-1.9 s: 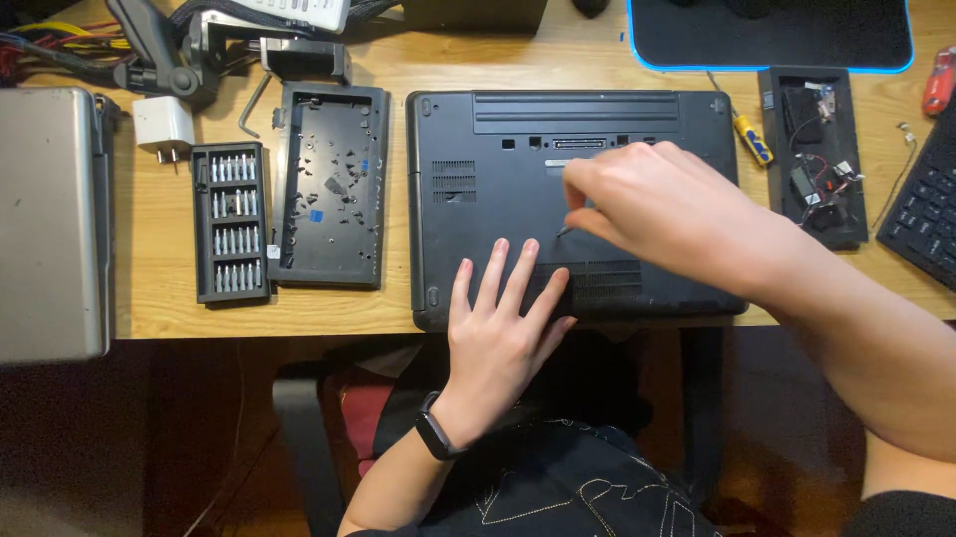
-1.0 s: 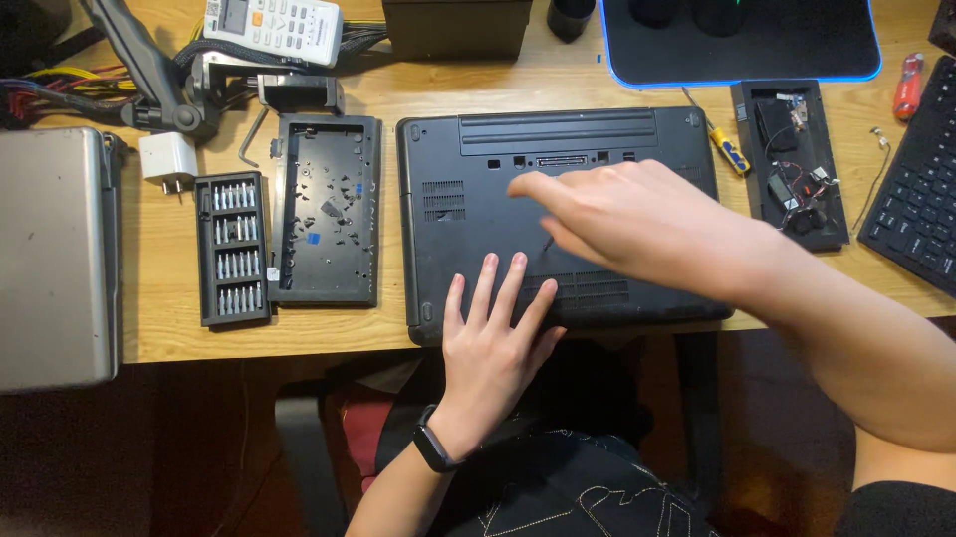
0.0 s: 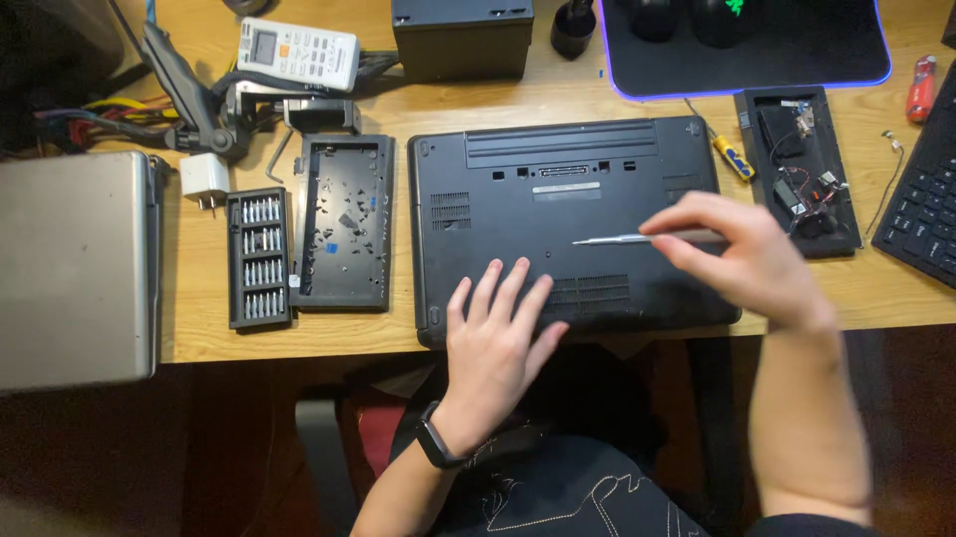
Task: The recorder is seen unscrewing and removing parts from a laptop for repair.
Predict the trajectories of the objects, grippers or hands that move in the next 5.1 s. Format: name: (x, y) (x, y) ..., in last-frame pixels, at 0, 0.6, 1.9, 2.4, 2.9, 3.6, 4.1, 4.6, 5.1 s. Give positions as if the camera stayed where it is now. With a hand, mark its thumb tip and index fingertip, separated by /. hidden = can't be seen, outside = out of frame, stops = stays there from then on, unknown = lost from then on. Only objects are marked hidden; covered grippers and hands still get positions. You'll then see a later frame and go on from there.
silver precision screwdriver: (645, 239) (650, 249) (648, 249) (639, 218) (584, 188) (493, 149) (456, 128) (432, 138) (430, 135)
left hand: (560, 328)/(550, 280) (547, 261)/(539, 260) (329, 226)/(312, 214) (494, 271)/(483, 232) (495, 273)/(489, 240) (506, 273)/(493, 226) stops
right hand: (659, 252)/(649, 234) (664, 254)/(659, 244) (660, 254)/(658, 244) (658, 229)/(649, 214) (588, 195)/(585, 180) (498, 160)/(496, 146) (463, 126)/(460, 120) (423, 107)/(414, 94) (409, 104)/(403, 73)

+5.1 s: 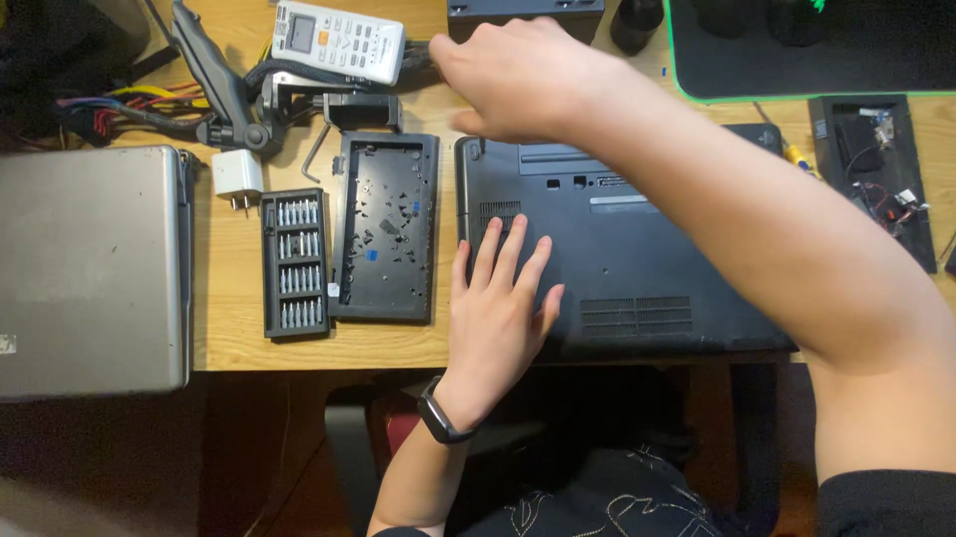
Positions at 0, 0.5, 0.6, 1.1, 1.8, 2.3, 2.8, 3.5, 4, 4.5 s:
silver precision screwdriver: (481, 140) (477, 138) (480, 142) (481, 141) (482, 140) (473, 109) (494, 100) (669, 240) (682, 246) (679, 263)
left hand: (555, 292)/(544, 240) (556, 292)/(542, 241) (556, 293)/(542, 241) (555, 292)/(541, 240) (555, 294)/(544, 242) (556, 291)/(544, 242) (552, 292)/(540, 243) (596, 296)/(587, 248) (607, 290)/(610, 269) (425, 263)/(420, 252)
right hand: (460, 107)/(454, 71) (471, 107)/(463, 80) (458, 120)/(456, 86) (469, 112)/(451, 91) (457, 116)/(472, 82) (472, 131)/(465, 107) (487, 112)/(489, 100) (670, 245)/(661, 232) (682, 252)/(670, 241) (694, 265)/(682, 258)

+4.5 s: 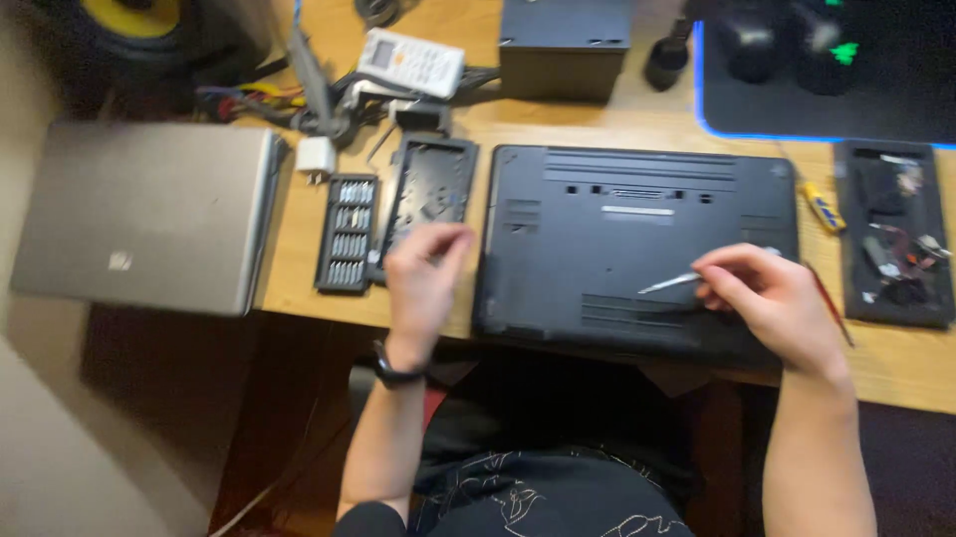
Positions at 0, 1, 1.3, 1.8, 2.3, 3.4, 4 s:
black laptop: (635, 254) (635, 254) (635, 254) (635, 254) (637, 251) (616, 262) (640, 248)
long black laptop battery: (641, 169) (641, 169) (641, 169) (641, 169) (646, 158) (629, 132) (641, 141)
silver precision screwdriver: (698, 276) (687, 295) (692, 308) (681, 313) (752, 147) (714, 121) hidden
left hand: (465, 238)/(462, 228) (628, 328)/(632, 296) (624, 321)/(621, 312) (612, 305)/(615, 295) (574, 164)/(574, 125) (572, 126)/(559, 103) (597, 67)/(597, 41)
right hand: (711, 278)/(701, 272) (698, 293)/(717, 288) (702, 313)/(713, 314) (688, 320)/(681, 290) (731, 184)/(750, 144) (698, 147)/(718, 116) (724, 230)/(726, 169)

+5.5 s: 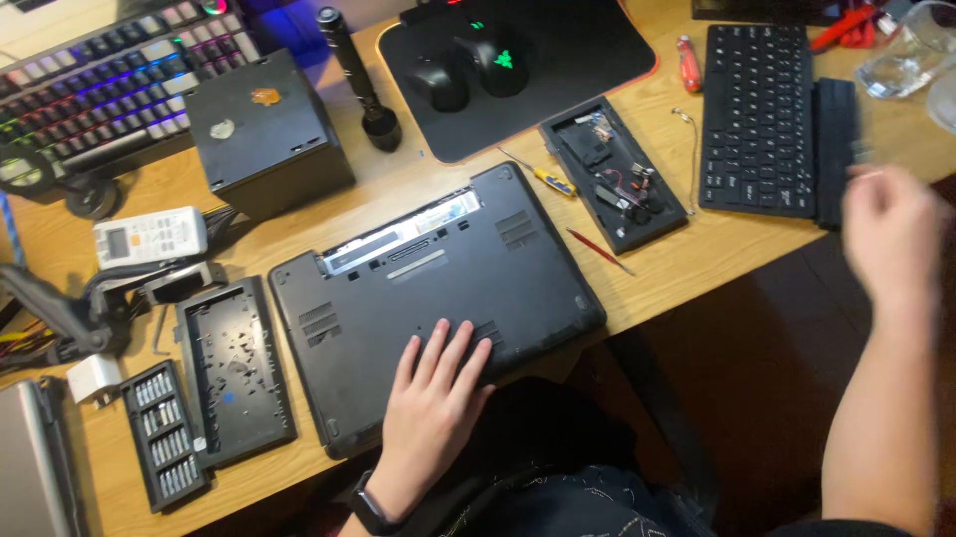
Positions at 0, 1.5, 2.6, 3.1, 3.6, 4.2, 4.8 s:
silver precision screwdriver: (857, 155) (116, 429) (138, 448) stops
thin red pry tool: (599, 251) (599, 251) (599, 251) (611, 264) (599, 255) (567, 223) (559, 211)
yellow and blue screwdriver: (551, 180) (551, 180) (551, 180) (551, 180) (551, 180) (551, 180) (569, 167)
left hand: (485, 389)/(483, 339) (131, 437)/(115, 422) (455, 399)/(438, 364) (517, 392)/(506, 326) (504, 396)/(500, 335) (580, 358)/(594, 313) (573, 354)/(599, 311)
right hand: (863, 191)/(863, 195) (481, 352)/(468, 344) (610, 271)/(609, 261) (607, 264)/(612, 257) (596, 256)/(604, 250) (573, 225)/(569, 214) (566, 178)/(580, 176)

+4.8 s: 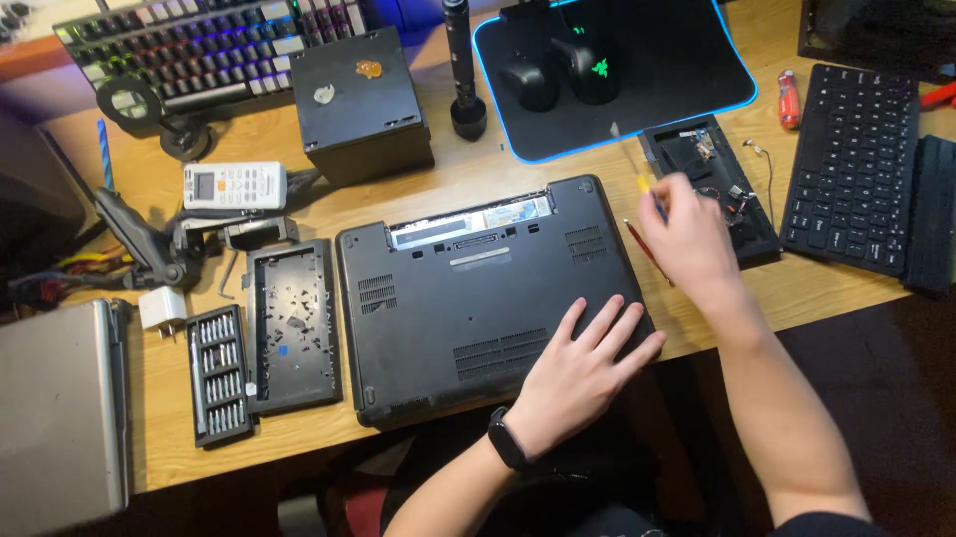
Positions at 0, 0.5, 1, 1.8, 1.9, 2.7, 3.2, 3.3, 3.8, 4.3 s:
yellow and blue screwdriver: (645, 182) (672, 265) (683, 260) (574, 170) (572, 172) (624, 191) (622, 206) (623, 211) (624, 222) (626, 228)
left hand: (623, 370)/(658, 332) (620, 365)/(653, 333) (609, 323)/(617, 278) (557, 187)/(551, 181) stops
right hand: (642, 193)/(655, 193) (677, 270)/(664, 251) (679, 261)/(663, 252) (567, 174)/(593, 160) (565, 177)/(594, 161) (622, 195)/(627, 185) (621, 211)/(631, 207) (620, 211)/(633, 208) (625, 233)/(626, 221) (629, 230)/(628, 224)

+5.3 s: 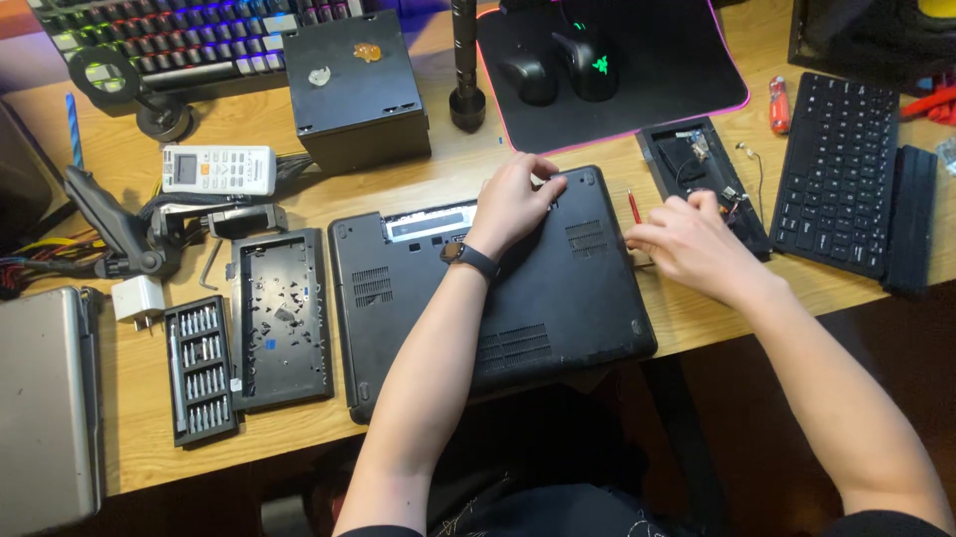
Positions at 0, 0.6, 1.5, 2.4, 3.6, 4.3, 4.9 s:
yellow and blue screwdriver: (630, 246) (633, 257) (629, 249) (647, 313) hidden (610, 370) (616, 371)
left hand: (563, 185)/(551, 179) (562, 183)/(552, 178) (618, 231)/(615, 216) (623, 230)/(613, 216) (615, 378)/(656, 351) (602, 375)/(613, 329) (601, 377)/(619, 337)
right hand: (639, 253)/(631, 244) (639, 258)/(633, 247) (631, 254)/(635, 256) (651, 324)/(652, 317) (650, 381)/(639, 380) (609, 377)/(593, 385) (611, 385)/(603, 384)

